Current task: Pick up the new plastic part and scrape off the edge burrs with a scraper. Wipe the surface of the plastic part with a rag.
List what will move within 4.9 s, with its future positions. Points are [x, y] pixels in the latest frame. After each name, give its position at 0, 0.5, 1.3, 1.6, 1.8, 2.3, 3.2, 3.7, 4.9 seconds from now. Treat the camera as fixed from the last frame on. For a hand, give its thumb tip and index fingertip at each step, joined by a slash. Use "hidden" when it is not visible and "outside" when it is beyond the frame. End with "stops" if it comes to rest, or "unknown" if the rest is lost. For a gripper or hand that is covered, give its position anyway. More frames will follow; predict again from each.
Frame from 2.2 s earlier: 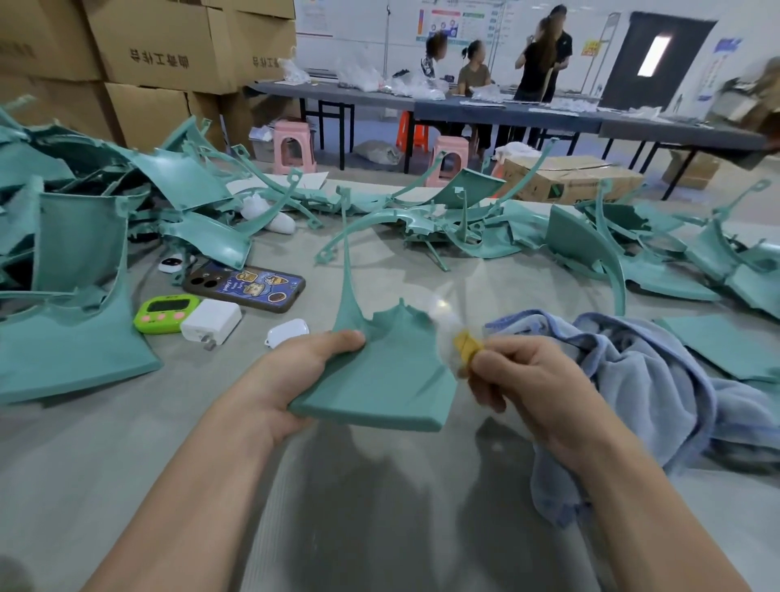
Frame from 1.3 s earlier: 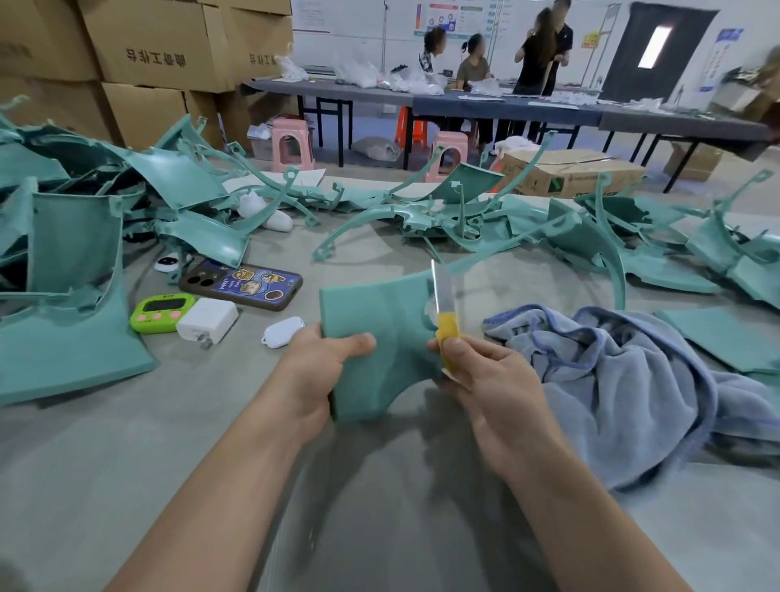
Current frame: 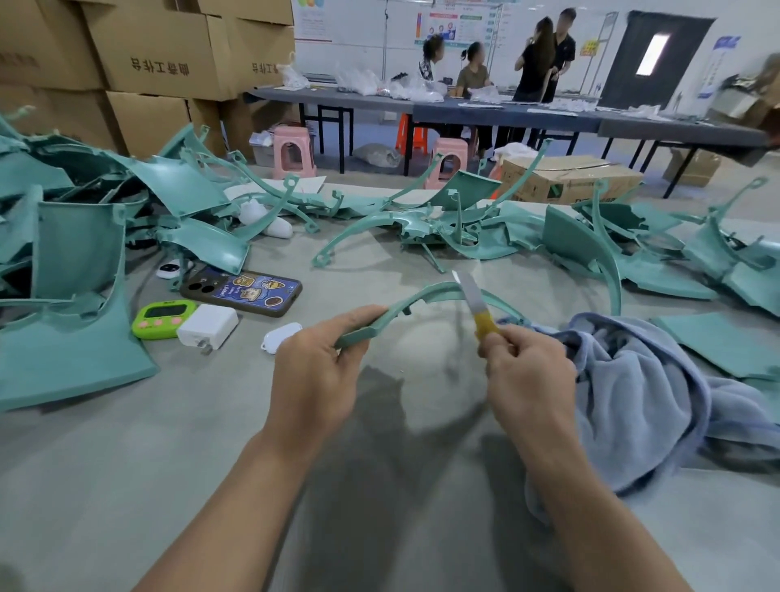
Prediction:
teal plastic part with curved arm: [388, 320] [404, 317] [367, 323] [325, 310] [330, 311] [381, 294] [355, 314] [326, 291] [412, 299]
yellow-handled scraper: [481, 317] [524, 314] [430, 327] [454, 365] [418, 382] stops
blue-grey rag: [634, 397] [634, 397] [634, 397] [634, 397] [634, 397] [492, 375] [473, 353] [434, 376] [490, 413]
left hand: [362, 334]/[381, 306] [366, 341]/[390, 305] [324, 308]/[339, 313] [280, 291]/[303, 285] [291, 291]/[322, 292] [358, 310]/[387, 324] [332, 306]/[336, 348] [279, 292]/[304, 305] [400, 358]/[423, 298]
right hand: [491, 332]/[484, 354] [516, 326]/[503, 350] [435, 349]/[428, 372] [469, 339]/[482, 382] [523, 343]/[540, 318] [375, 368]/[360, 355] [400, 262]/[408, 273] [324, 370]/[336, 375] [465, 292]/[412, 314]

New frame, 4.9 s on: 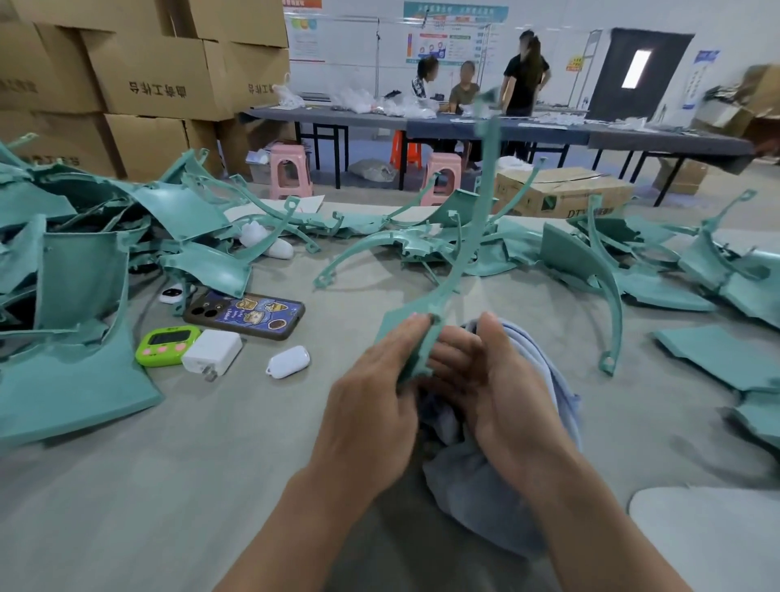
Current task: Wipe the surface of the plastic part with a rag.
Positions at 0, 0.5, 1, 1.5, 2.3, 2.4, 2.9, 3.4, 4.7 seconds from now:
teal plastic part with curved arm: [417, 323] [331, 326] [337, 337] [348, 333] [390, 352] [403, 356] [404, 361] [425, 366] [625, 443]
blue-grey rag: [500, 439] [543, 393] [569, 395] [565, 404] [488, 409] [484, 415] [471, 413] [547, 316] [500, 350]
left hand: [407, 383]/[428, 323] [326, 353]/[325, 337] [329, 342]/[333, 338] [325, 327]/[338, 349] [369, 338]/[383, 356] [372, 340]/[376, 368] [396, 360]/[395, 352] [405, 376]/[377, 385] [519, 493]/[580, 426]
right hand: [470, 316]/[418, 339] [398, 389]/[401, 392] [433, 395]/[447, 408] [501, 364]/[490, 363] [425, 350]/[427, 327] [463, 341]/[461, 339] [470, 328]/[469, 338] [520, 193]/[517, 212] [671, 459]/[684, 410]

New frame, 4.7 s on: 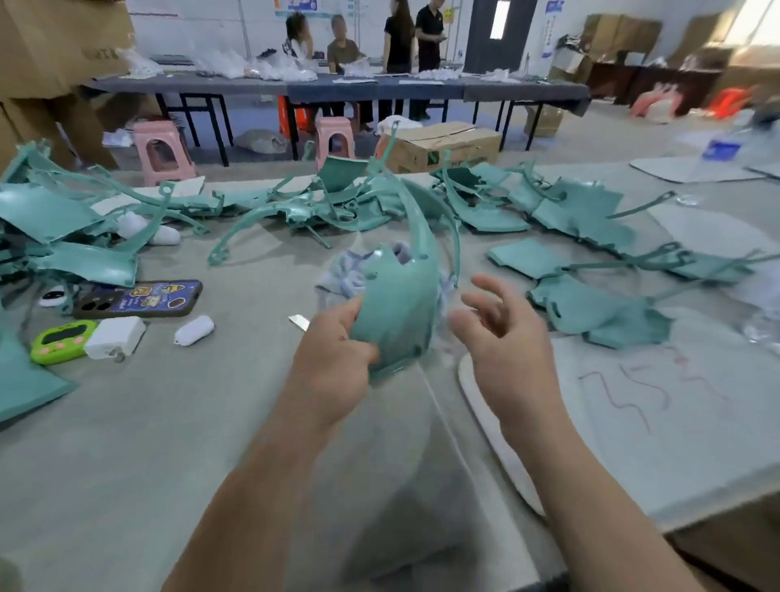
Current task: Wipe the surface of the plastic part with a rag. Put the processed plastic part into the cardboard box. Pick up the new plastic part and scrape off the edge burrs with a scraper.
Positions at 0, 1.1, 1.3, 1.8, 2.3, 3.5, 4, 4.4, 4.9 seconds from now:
teal plastic part with curved arm: [400, 299] outside outside outside hidden hidden hidden hidden hidden
teal plastic part with curved arm: [433, 207] [433, 207] [433, 207] [433, 207] [433, 207] [408, 162] [210, 313] [249, 338] [247, 347]
left hand: [373, 359]/[403, 308] outside outside outside [339, 411]/[385, 360] [265, 343]/[266, 327] [235, 311]/[242, 299] [213, 353]/[209, 345] [198, 362]/[201, 355]
right hand: [448, 313]/[456, 284] outside outside outside [481, 416]/[469, 395] [438, 245]/[424, 241] [292, 410]/[278, 386] [339, 353]/[338, 328] [344, 345]/[343, 348]

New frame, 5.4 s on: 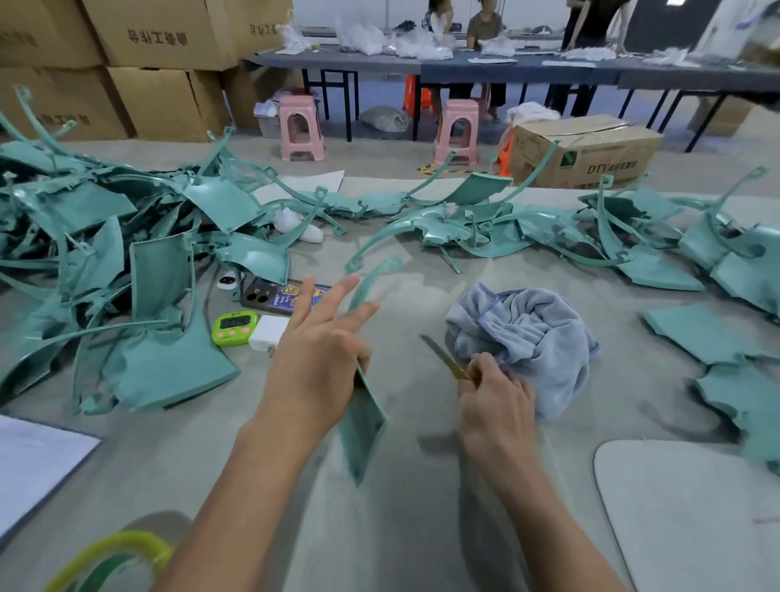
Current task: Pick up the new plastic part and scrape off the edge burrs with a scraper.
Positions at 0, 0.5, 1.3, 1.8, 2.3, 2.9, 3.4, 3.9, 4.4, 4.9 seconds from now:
teal plastic part with curved arm: [362, 413] [422, 419] [364, 408] [342, 418] [304, 391] [344, 448] [348, 453] [353, 450] [368, 441] [377, 447]
yellow-handled scraper: [455, 367] [449, 375] [438, 393] [434, 367] [505, 378] [476, 371] [476, 380] [438, 398] [425, 389] [466, 360]
left hand: [340, 363]/[355, 384] [429, 479]/[397, 371] [351, 433]/[360, 377] [328, 452]/[343, 401] [303, 417]/[297, 409] [323, 433]/[337, 417] [325, 437]/[338, 422] [325, 437]/[336, 423] [335, 422]/[347, 414] [338, 419]/[347, 415]
right hand: [469, 381]/[472, 388] [428, 396]/[427, 393] [444, 407]/[446, 433] [439, 382]/[431, 403] [509, 396]/[499, 417] [486, 383]/[485, 398] [482, 390]/[478, 396] [451, 406]/[456, 425] [442, 394]/[447, 408] [475, 371]/[482, 390]

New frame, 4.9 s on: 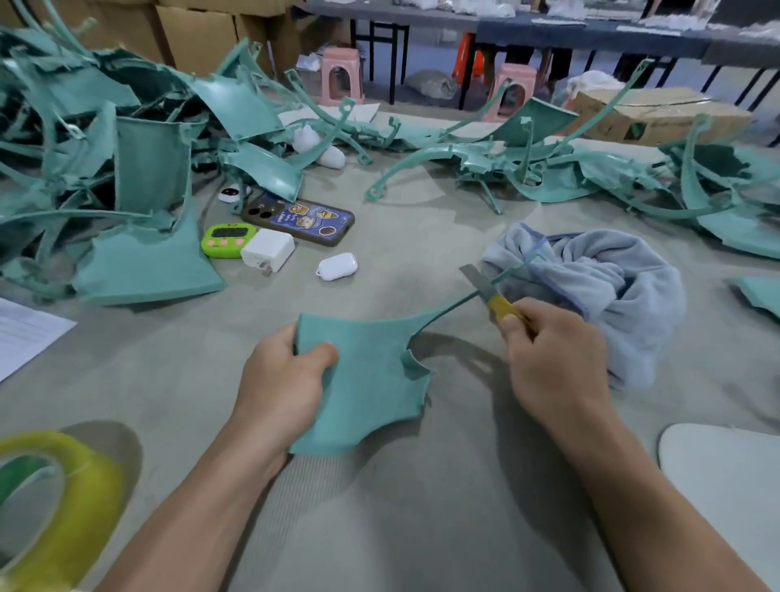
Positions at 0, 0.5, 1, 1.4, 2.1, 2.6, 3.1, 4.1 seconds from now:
teal plastic part with curved arm: [366, 372] [365, 369] [361, 368] [344, 352] [327, 330] [339, 331] [367, 323] [419, 263]
yellow-handled scraper: [497, 303] [452, 333] [457, 337] [448, 333] [386, 374] [432, 314] [443, 315] [485, 276]
left hand: [328, 348]/[339, 346] [330, 344]/[340, 342] [330, 343]/[340, 339] [310, 342]/[321, 335] [294, 329]/[306, 328] [305, 330]/[323, 328] [339, 335]/[345, 308] [400, 276]/[389, 290]
right hand: [508, 314]/[514, 338] [467, 344]/[478, 361] [472, 347]/[478, 364] [458, 342]/[471, 364] [406, 388]/[406, 405] [435, 335]/[439, 354] [438, 337]/[428, 348] [484, 296]/[467, 313]

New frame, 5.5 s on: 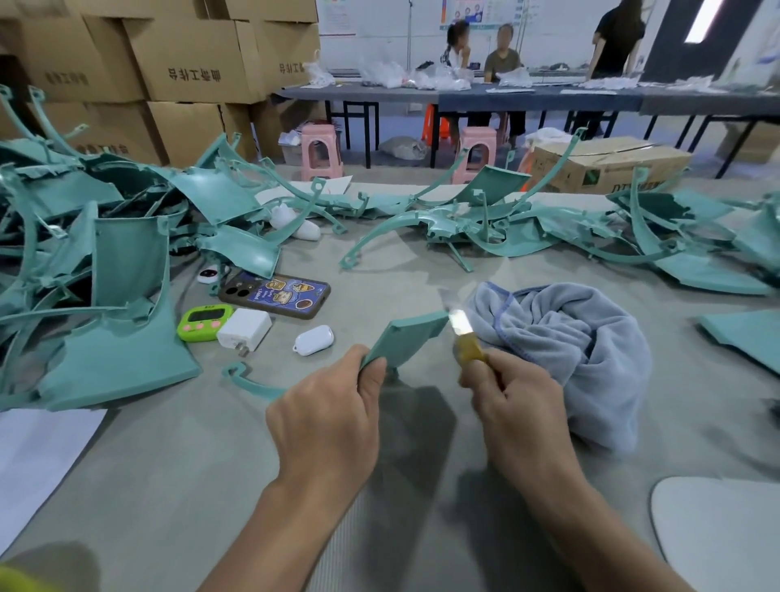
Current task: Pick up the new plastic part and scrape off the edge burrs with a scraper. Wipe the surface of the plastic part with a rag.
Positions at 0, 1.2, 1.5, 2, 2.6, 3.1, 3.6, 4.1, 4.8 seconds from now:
teal plastic part with curved arm: [400, 342] [414, 323] [408, 322] [379, 355] [431, 356] [420, 352] [424, 360] [429, 384] [375, 400]
yellow-handled scraper: [466, 339] [452, 418] [452, 418] [452, 418] [452, 418] [452, 418] [452, 418] hidden hidden
blue-grey rag: [563, 354] [563, 354] [563, 354] [538, 330] [500, 348] [503, 367] [542, 349] [513, 397] [460, 419]
left hand: [375, 356]/[360, 384] [379, 336]/[418, 331] [427, 382]/[438, 350] [368, 378]/[379, 353] [431, 405]/[448, 398] [435, 397]/[449, 394] [402, 402]/[407, 388] [416, 356]/[389, 316] [384, 382]/[427, 327]
right hand: [469, 356]/[468, 389] [460, 368]/[446, 392] [431, 391]/[440, 449] [520, 353]/[534, 343] [464, 338]/[480, 320] [441, 363]/[455, 350] [569, 310]/[576, 321] [513, 344]/[478, 356] [418, 426]/[432, 428]

